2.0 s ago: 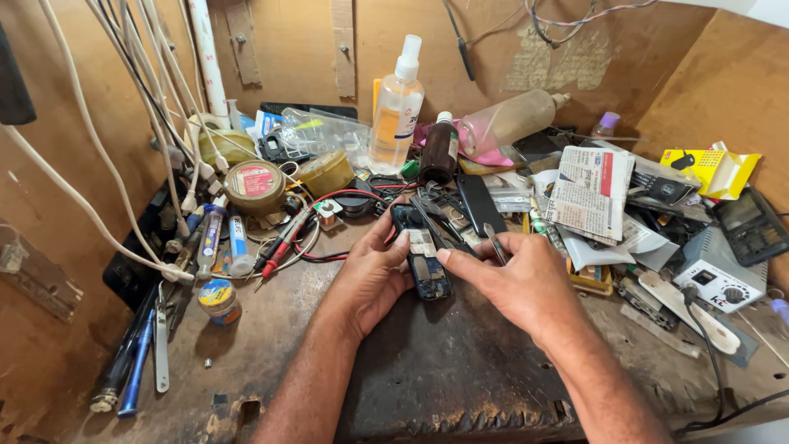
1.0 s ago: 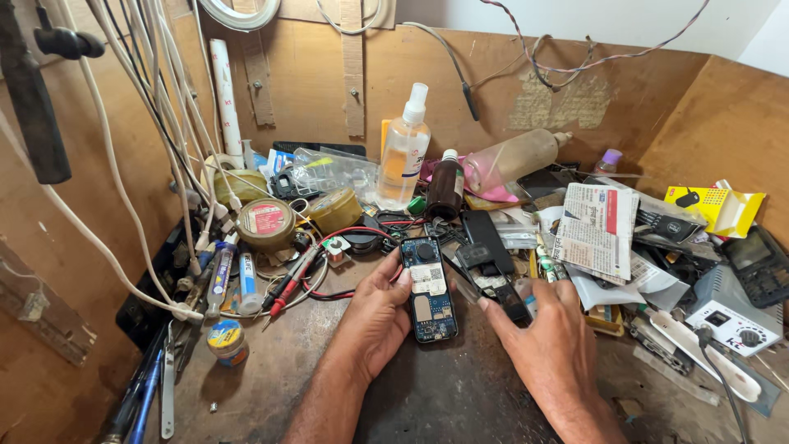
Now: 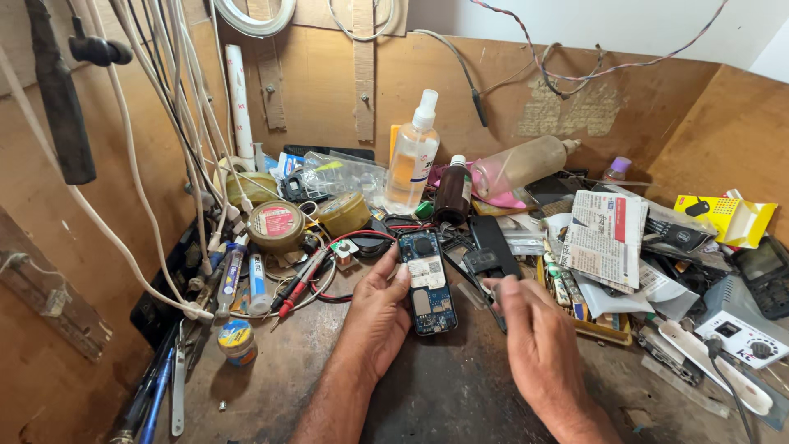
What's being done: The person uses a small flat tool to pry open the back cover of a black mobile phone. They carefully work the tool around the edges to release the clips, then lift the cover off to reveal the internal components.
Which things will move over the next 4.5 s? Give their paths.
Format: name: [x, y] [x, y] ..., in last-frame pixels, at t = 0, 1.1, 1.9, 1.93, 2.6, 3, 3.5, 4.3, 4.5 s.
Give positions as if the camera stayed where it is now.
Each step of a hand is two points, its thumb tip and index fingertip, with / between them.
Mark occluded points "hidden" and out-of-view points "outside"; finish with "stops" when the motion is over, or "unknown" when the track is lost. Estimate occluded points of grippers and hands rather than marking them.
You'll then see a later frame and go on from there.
blue phone circuit board with screen: [427, 282] [425, 283] [414, 282] [414, 283] [402, 273] [401, 273] [413, 290] [424, 286] [425, 290]
black phone front housing with keypad: [432, 286] [428, 287] [420, 288] [419, 289] [407, 273] [405, 274] [443, 286] [486, 268] [495, 269]
small flat pry tool with blue handle: [488, 292] [457, 291] [461, 324] [462, 325] [459, 305] [458, 301] [504, 298] [562, 286] [557, 274]
silver metal shield plate: [425, 273] [424, 272] [408, 266] [408, 267] hidden hidden hidden hidden hidden
left hand: [408, 266]/[414, 240] [408, 272]/[414, 251] [431, 270]/[425, 253] [429, 268]/[424, 252] [384, 244]/[418, 261] [390, 247]/[421, 261] [385, 253]/[423, 249] [421, 275]/[420, 249] [431, 295]/[428, 254]
right hand: [509, 286]/[490, 288] [456, 296]/[459, 282] [439, 293]/[436, 284] [441, 290]/[437, 283] [418, 309]/[428, 303] [408, 309]/[422, 295] [468, 297]/[475, 288] [518, 279]/[531, 281] [521, 282]/[533, 274]

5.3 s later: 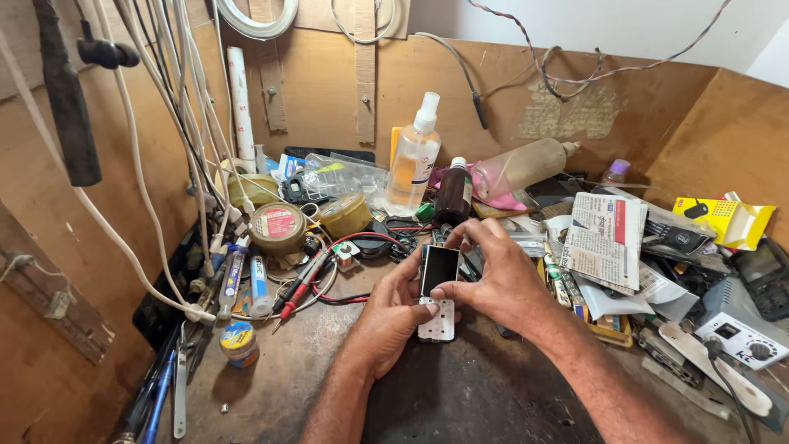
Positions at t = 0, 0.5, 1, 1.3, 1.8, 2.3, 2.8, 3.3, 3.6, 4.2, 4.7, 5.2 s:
blue phone circuit board with screen: [438, 294] [437, 289] [439, 288] [439, 289] [435, 284] [430, 284] [432, 280] [428, 282] [427, 286] [429, 285] [426, 283] [421, 276]
small flat pry tool with blue handle: [513, 315] [478, 346] [476, 344] [471, 317] [509, 269] [489, 298] [468, 316] [483, 303] [462, 303] [454, 301] [445, 304] [445, 293]
silver metal shield plate: hidden hidden hidden hidden hidden hidden hidden [424, 276] [425, 281] [426, 280] [426, 279] [442, 277]
left hand: [436, 315]/[430, 246] [448, 312]/[438, 246] [445, 311]/[445, 253] [438, 314]/[439, 248] [430, 302]/[437, 248] [416, 258]/[428, 249] [414, 261]/[401, 246] [404, 258]/[416, 245] [409, 261]/[425, 254] stops
right hand: [436, 297]/[454, 246] [455, 339]/[457, 320] [456, 342]/[458, 322] [462, 322]/[464, 301] [464, 262]/[470, 259] [438, 304]/[448, 292] [453, 307]/[461, 297] [452, 290]/[453, 281] [435, 296]/[437, 286] [438, 299]/[437, 286] [431, 304]/[435, 288] [439, 289]/[445, 278]

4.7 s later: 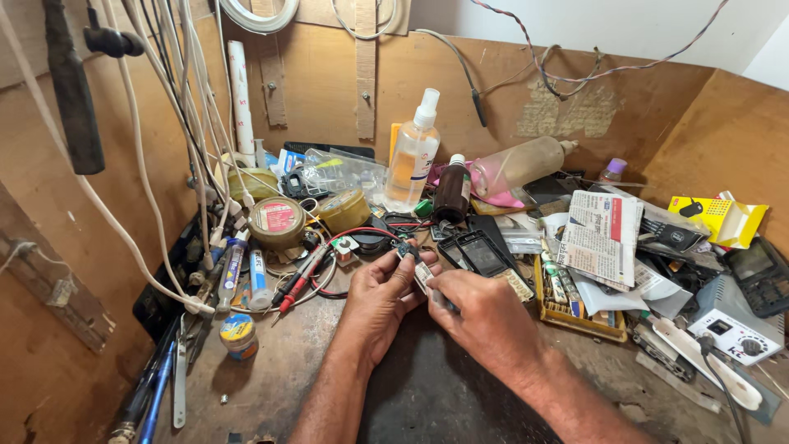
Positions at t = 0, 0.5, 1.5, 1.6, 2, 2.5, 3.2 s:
blue phone circuit board with screen: [424, 279] [418, 272] [423, 294] stops
small flat pry tool with blue handle: [443, 300] [443, 289] [527, 294] stops
silver metal shield plate: [424, 275] [440, 273] [469, 269] stops
left hand: [409, 257]/[420, 251] [407, 257]/[422, 251] [396, 254]/[426, 257] [396, 255]/[426, 258] [432, 279]/[429, 257] [433, 289]/[426, 256] [419, 284]/[422, 255]
right hand: [428, 300]/[432, 284] [437, 285]/[443, 275] [491, 277]/[495, 279] [492, 278]/[496, 280] stops

